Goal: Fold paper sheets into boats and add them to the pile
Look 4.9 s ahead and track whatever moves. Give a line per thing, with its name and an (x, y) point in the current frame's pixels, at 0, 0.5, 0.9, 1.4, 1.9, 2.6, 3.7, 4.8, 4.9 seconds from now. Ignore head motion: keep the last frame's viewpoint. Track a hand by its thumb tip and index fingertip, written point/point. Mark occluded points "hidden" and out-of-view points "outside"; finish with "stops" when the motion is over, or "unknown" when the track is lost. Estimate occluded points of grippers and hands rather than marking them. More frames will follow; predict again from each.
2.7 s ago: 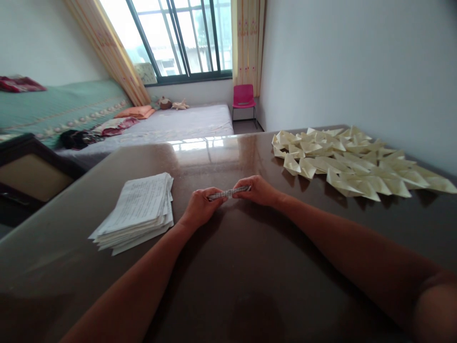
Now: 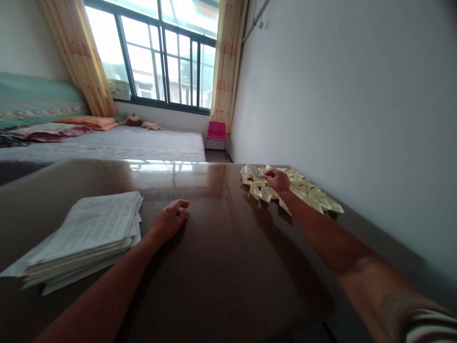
white printed paper boat: (260, 173) (257, 179) (255, 182) stops
white printed paper sheet: (94, 223) (94, 223) (94, 223) (94, 223) (94, 223) (94, 223) (94, 223) (91, 236) (96, 233)
left hand: (184, 212)/(189, 206) (186, 213)/(190, 207) (185, 213)/(191, 208) (143, 215)/(131, 202) (129, 223)/(121, 222) (116, 212)/(107, 216) (74, 229)/(78, 223) unknown
right hand: (263, 175)/(265, 176) (262, 181)/(265, 182) (249, 181)/(250, 183) (215, 224)/(210, 227) (215, 226)/(211, 229) (213, 227)/(212, 229) (116, 243)/(116, 240) (81, 250)/(82, 240) (83, 250)/(87, 241)

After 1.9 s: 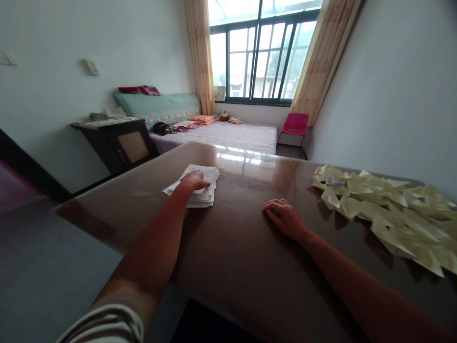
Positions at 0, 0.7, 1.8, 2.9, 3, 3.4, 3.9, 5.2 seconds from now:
left hand: (210, 184)/(206, 182) (204, 175)/(200, 176) (187, 178)/(188, 175) unknown
right hand: (269, 212)/(264, 212) (267, 211)/(265, 213) (202, 193)/(202, 191) (188, 190)/(188, 185) (188, 190)/(190, 186) (192, 192)/(194, 188) (194, 194)/(194, 194) (192, 187)/(194, 189)

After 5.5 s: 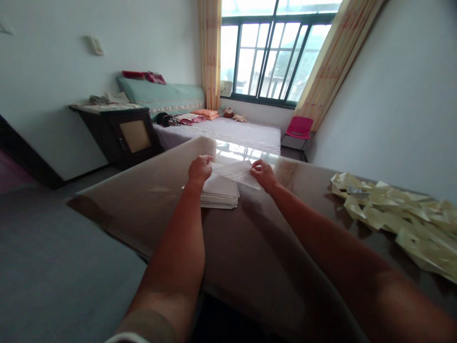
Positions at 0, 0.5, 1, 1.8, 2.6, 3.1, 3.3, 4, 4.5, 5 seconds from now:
white printed paper sheet: (235, 172) (291, 205) (292, 203) (282, 197) (281, 196) (282, 194) (282, 195) (283, 195) (282, 193) (288, 204)
left hand: (210, 163)/(212, 160) (281, 216)/(286, 214) (281, 208)/(280, 206) (278, 195)/(278, 192) (278, 194)/(275, 195) (292, 208)/(295, 201) (296, 215)/(296, 205) (282, 207)/(281, 205) (282, 204)/(281, 200) (280, 203)/(283, 203)
right hand: (251, 170)/(250, 167) (303, 227)/(291, 217) (313, 214)/(312, 217) (295, 197)/(298, 189) (295, 193)/(294, 194) (295, 193)/(295, 194) (298, 193)/(297, 195) (302, 209)/(301, 206) (303, 203)/(302, 204) (305, 216)/(297, 210)

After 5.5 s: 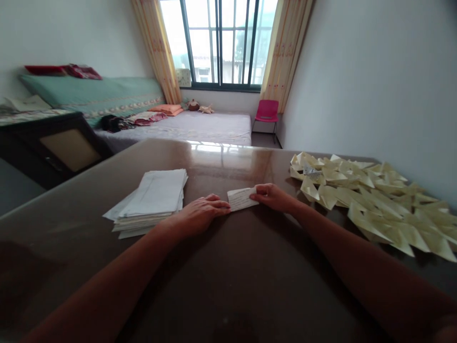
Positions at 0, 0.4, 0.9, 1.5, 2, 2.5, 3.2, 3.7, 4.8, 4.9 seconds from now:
left hand: (219, 215)/(233, 214) (217, 214)/(233, 211) (219, 210)/(230, 209) (243, 224)/(244, 206) (243, 224)/(243, 208) (243, 224)/(244, 206) (233, 210)/(233, 202) (225, 201)/(231, 195) (235, 198)/(237, 199) (235, 199)/(237, 193)
right hand: (250, 198)/(256, 203) (250, 194)/(253, 197) (249, 195)/(253, 197) (249, 195)/(252, 196) (248, 194)/(253, 195) (248, 215)/(244, 209) (260, 207)/(258, 209) (251, 205)/(251, 206) (250, 188)/(248, 194) (249, 190)/(247, 195)

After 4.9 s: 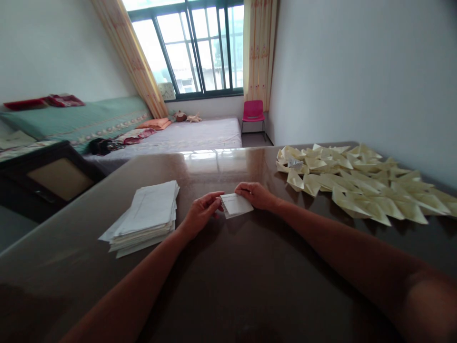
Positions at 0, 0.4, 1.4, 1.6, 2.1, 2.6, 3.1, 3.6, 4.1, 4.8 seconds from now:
white printed paper sheet: (236, 204) (235, 208) (233, 204) (233, 204) (228, 202) (228, 201) (228, 200) (228, 199) (229, 200) (232, 208)
left hand: (223, 202)/(226, 195) (225, 206)/(228, 199) (216, 213)/(227, 209) (220, 218)/(231, 212) (220, 220)/(230, 217) (221, 219)/(228, 218) (225, 219)/(234, 214) (225, 220)/(236, 212) (226, 218)/(234, 211) (228, 226)/(233, 225)
right hand: (237, 191)/(237, 196) (236, 194)/(234, 198) (248, 207)/(236, 208) (249, 205)/(237, 203) (239, 204)/(245, 209) (239, 204)/(247, 205) (238, 203)/(246, 204) (240, 207)/(241, 209) (240, 210)/(241, 212) (244, 206)/(238, 211)

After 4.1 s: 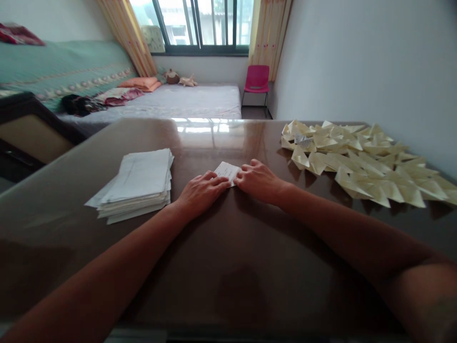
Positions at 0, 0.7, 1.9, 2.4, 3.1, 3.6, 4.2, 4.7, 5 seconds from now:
white printed paper sheet: (228, 173) (231, 182) (231, 179) (231, 176) (233, 179) (233, 181) (232, 185) (234, 183) (234, 198)
left hand: (224, 192)/(233, 185) (226, 200)/(231, 199) (227, 184)/(222, 186) (232, 200)/(237, 184) (229, 197)/(237, 185) (219, 185)/(228, 185) (223, 188)/(220, 174) (224, 191)/(221, 192) (222, 197)/(221, 198)
right hand: (239, 185)/(240, 187) (244, 180)/(237, 186) (242, 189)/(233, 189) (243, 193)/(235, 194) (255, 188)/(248, 192) (241, 181)/(237, 174) (241, 192)/(239, 179) (237, 189)/(235, 172) (229, 178)/(229, 176)

